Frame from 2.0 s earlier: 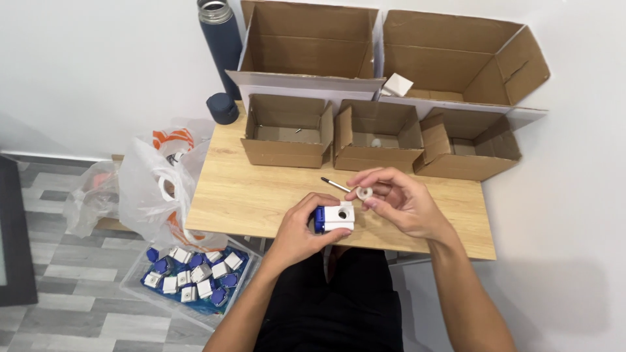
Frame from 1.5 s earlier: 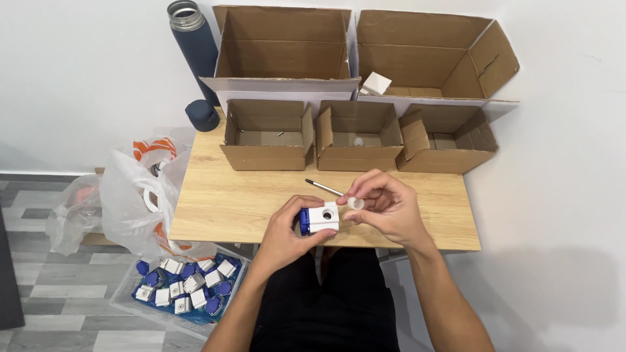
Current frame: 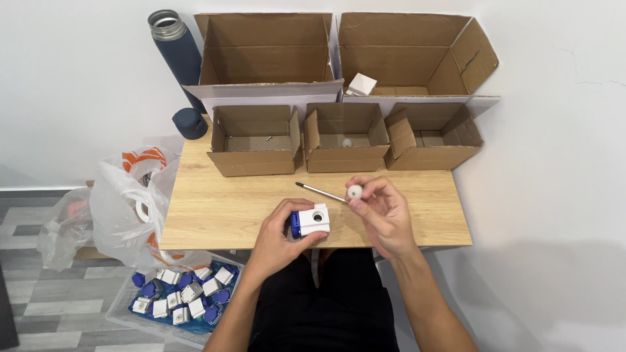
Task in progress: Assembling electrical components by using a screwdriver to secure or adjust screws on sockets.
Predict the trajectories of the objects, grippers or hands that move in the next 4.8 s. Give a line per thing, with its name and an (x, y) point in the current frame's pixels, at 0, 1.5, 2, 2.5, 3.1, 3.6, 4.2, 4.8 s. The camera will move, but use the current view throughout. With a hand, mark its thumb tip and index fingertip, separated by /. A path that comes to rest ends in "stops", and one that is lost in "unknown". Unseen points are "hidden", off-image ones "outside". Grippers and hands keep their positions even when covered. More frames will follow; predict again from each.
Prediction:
white socket with blue cover: (310, 222) (313, 218) (311, 218) (311, 217) (315, 218) (303, 206) stops
small round white plastic plug: (354, 193) (322, 134) stops
orange-handled screwdriver: (337, 198) (337, 198) (337, 198) (337, 198) (337, 198) (360, 205) (383, 253) (368, 248)
left hand: (325, 235)/(312, 209) (326, 232)/(313, 206) (326, 232)/(312, 206) (326, 229)/(310, 205) (309, 242)/(324, 193) (324, 233)/(314, 182) (318, 224)/(302, 187) (313, 223)/(307, 194)

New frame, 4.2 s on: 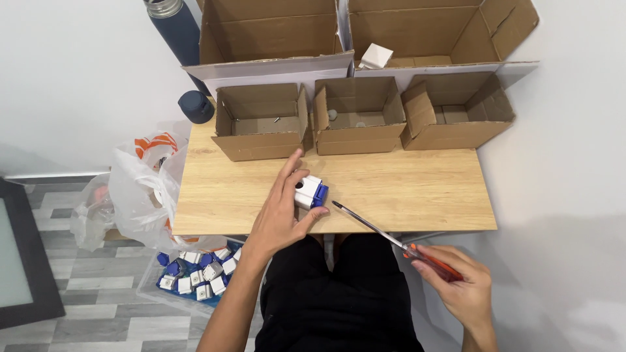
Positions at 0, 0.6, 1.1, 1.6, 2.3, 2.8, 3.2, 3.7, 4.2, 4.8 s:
orange-handled screwdriver: (396, 242) (383, 241) (383, 244) (386, 217) (390, 209) (393, 209) (389, 206) (390, 211) stops
left hand: (328, 209)/(311, 171) (323, 209)/(316, 178) (322, 212)/(319, 177) (326, 196)/(317, 168) (326, 198)/(309, 167) stops
right hand: (414, 264)/(419, 248) (401, 263)/(402, 246) (416, 258)/(401, 246) (404, 236)/(408, 212) (423, 225)/(424, 211) (427, 216)/(424, 205) (430, 203)/(418, 197) (426, 225)/(428, 211) (430, 225)/(433, 211) (432, 215)/(427, 205)

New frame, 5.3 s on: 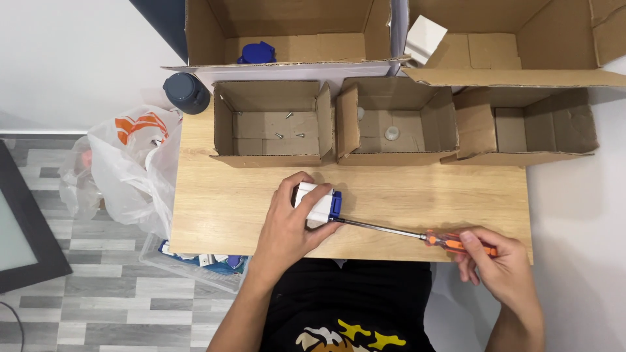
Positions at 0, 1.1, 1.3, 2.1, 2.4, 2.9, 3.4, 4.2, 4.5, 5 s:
orange-handled screwdriver: (421, 236) (418, 236) (419, 237) (429, 243) (410, 243) (416, 242) (449, 239) (432, 236) (433, 243) (424, 246)
small metal screw: hidden (335, 219) (335, 218) (344, 221) (321, 228) hidden hidden (260, 112) stops
left hand: (340, 221)/(327, 185) (337, 220)/(326, 185) (336, 221)/(325, 184) (336, 232)/(315, 188) (315, 228)/(322, 222) (338, 225)/(338, 220) (256, 142)/(264, 128) (328, 220)/(321, 204) (332, 218)/(318, 220) (347, 223)/(342, 195)
right hand: (466, 235)/(449, 244) (460, 248)/(448, 237) (458, 248)/(452, 239) (470, 262)/(469, 242) (452, 260)/(450, 241) (457, 263)/(455, 243) (487, 261)/(478, 245) (476, 255)/(469, 239) (478, 261)/(471, 245) (468, 262)/(461, 248)

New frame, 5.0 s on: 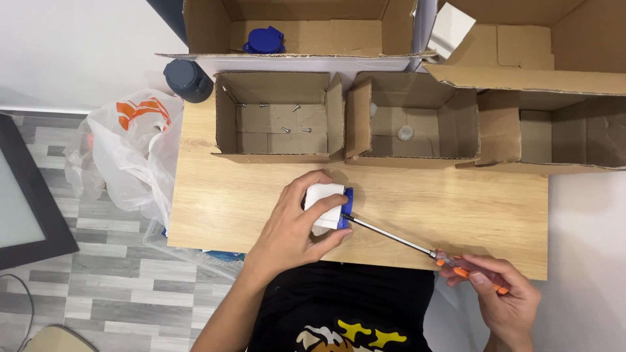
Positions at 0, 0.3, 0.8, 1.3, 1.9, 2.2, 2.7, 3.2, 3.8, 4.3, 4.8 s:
right hand: (475, 274)/(469, 259) (477, 279)/(473, 260) (478, 279)/(472, 261) (476, 259)/(463, 257) (461, 271)/(469, 258) (478, 253)/(459, 253) (466, 269)/(477, 264) (470, 268)/(473, 252) (470, 272)/(473, 253) (478, 258)/(460, 258) (463, 276)/(473, 262)

